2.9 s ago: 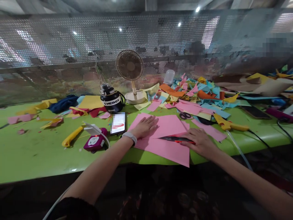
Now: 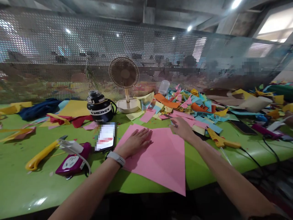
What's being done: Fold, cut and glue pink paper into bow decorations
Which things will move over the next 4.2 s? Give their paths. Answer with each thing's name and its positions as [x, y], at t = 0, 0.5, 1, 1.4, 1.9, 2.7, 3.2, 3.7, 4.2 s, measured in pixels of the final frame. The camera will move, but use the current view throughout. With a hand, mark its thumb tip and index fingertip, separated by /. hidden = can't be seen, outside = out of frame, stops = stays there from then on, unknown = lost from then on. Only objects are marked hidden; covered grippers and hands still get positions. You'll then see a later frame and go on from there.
small folded pink paper: [153, 138] [153, 139] [154, 141] [154, 138] [159, 143] [157, 142] [156, 141] stops
left hand: [151, 143]/[152, 132] [146, 138]/[149, 130] [147, 136]/[148, 130] [155, 149]/[160, 144] [155, 158]/[160, 157] [152, 144]/[147, 151] [151, 143]/[146, 150] stops
right hand: [169, 127]/[169, 121] [162, 156]/[160, 139] [163, 150]/[159, 144] [163, 148]/[159, 142] [170, 150]/[172, 158] [162, 164]/[158, 145] [163, 167]/[158, 146] stops

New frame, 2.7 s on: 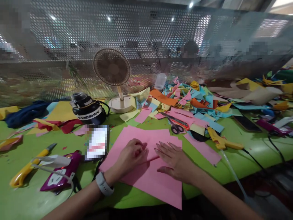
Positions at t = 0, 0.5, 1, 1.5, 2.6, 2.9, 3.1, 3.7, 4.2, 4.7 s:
left hand: [147, 149]/[142, 157] [146, 148]/[141, 156] [145, 148]/[140, 156] [144, 149]/[140, 156] [142, 150]/[140, 155] [143, 150]/[140, 156] [143, 149]/[140, 156] [142, 149]/[143, 150] [159, 194]/[161, 150] [160, 197]/[160, 154]
right hand: [157, 172]/[153, 150] [158, 176]/[154, 150] [157, 177]/[153, 150] [157, 178]/[154, 150] [157, 175]/[153, 150] [158, 176]/[153, 149] [158, 176]/[153, 149] [158, 174]/[153, 149] [157, 173]/[153, 150] [170, 168]/[168, 142]

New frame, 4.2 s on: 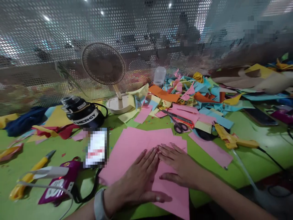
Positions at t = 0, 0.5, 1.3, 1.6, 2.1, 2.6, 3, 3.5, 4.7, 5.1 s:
small folded pink paper: [153, 144] [159, 146] [158, 148] [158, 149] [151, 148] [154, 141] [148, 126] [153, 152] [151, 147] [150, 143]
left hand: [164, 203]/[163, 154] [165, 207]/[163, 157] outside/[158, 164] outside/[146, 170] [144, 216]/[146, 167] [143, 147]/[143, 153] [144, 145]/[146, 140] [141, 161]/[147, 147] [140, 136]/[144, 127] [163, 189]/[159, 152]
right hand: [161, 180]/[155, 153] [175, 172]/[171, 143] [174, 171]/[171, 143] [170, 161]/[171, 143] [161, 148]/[162, 138] [163, 139]/[164, 129] [165, 138]/[176, 110] [170, 145]/[161, 148] [162, 144]/[174, 149] [163, 145]/[167, 148]

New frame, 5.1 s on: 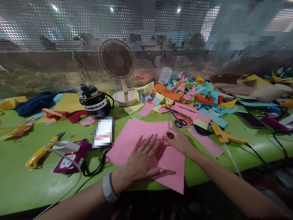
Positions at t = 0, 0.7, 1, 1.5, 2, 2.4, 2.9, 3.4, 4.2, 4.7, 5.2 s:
left hand: [163, 169]/[161, 140] [163, 174]/[162, 143] [155, 160]/[156, 139] [144, 140]/[146, 131] [147, 141]/[146, 129] [146, 140]/[146, 130] [146, 139]/[145, 129] [158, 164]/[160, 142] [157, 167]/[160, 144] [156, 167]/[160, 144] [153, 171]/[157, 143]
right hand: [164, 136]/[167, 139] [169, 137]/[166, 130] [161, 159]/[157, 139] [161, 159]/[156, 138] [161, 158]/[156, 137] [161, 158]/[156, 137] [161, 158]/[156, 138] [161, 157]/[158, 137] [165, 156]/[164, 135] [160, 167]/[160, 142] [167, 164]/[166, 142]

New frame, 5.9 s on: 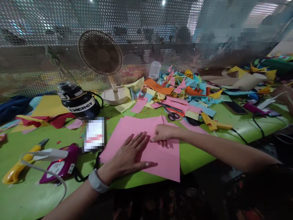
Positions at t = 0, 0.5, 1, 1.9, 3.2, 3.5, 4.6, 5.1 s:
orange and black utility knife: [174, 110] [174, 110] [174, 110] [174, 110] [175, 104] [163, 121] [168, 133] [165, 133]
left hand: [150, 166]/[151, 137] [150, 164]/[151, 138] [157, 140]/[145, 148] [136, 144]/[122, 151] [147, 144]/[145, 125] [147, 147]/[144, 126] [149, 147]/[145, 129] [150, 146]/[145, 128]
right hand: [151, 143]/[159, 145] [165, 140]/[174, 140] [155, 145]/[166, 143] [157, 144]/[167, 144] [177, 106]/[173, 104] [172, 120]/[168, 120] [171, 135]/[167, 130] [169, 134]/[165, 129]

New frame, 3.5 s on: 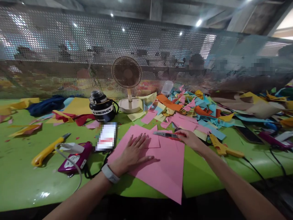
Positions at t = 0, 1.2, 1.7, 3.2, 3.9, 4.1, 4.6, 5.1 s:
orange and black utility knife: [169, 135] [173, 148] [170, 147] [171, 147] [168, 148] [168, 148] [166, 147] [163, 149]
left hand: [151, 158]/[151, 137] [153, 159]/[151, 140] [154, 158]/[151, 139] [154, 163]/[150, 142] [153, 162]/[150, 142] [150, 145]/[146, 139] [149, 141]/[142, 141] [149, 141]/[142, 142]
right hand: [178, 135]/[174, 136] [175, 151]/[172, 146] [174, 149]/[170, 144] [174, 149]/[169, 143] [171, 150]/[167, 146] [171, 150]/[167, 146] [168, 148]/[164, 145] [166, 150]/[163, 146]

